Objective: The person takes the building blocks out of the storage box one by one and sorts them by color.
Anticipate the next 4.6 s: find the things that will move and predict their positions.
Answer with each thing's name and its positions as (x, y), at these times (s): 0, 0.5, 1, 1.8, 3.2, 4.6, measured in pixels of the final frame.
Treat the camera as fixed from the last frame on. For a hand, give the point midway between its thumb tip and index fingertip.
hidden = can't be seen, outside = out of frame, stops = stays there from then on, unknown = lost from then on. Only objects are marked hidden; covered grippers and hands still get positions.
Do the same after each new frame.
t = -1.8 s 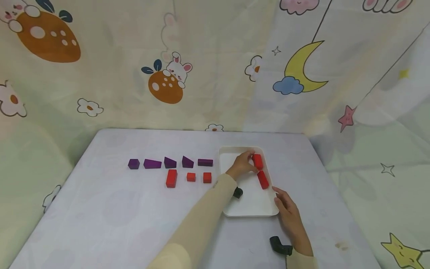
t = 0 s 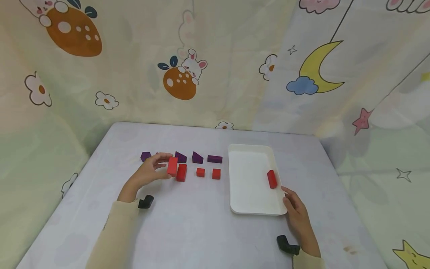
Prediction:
red rectangular block: (173, 166) (161, 172) stops
slim red prism block: (272, 179) (272, 179) (272, 179) (272, 179) (275, 179) (152, 172)
left hand: (173, 166) (161, 172) (166, 167) (248, 173) (278, 180) (154, 173)

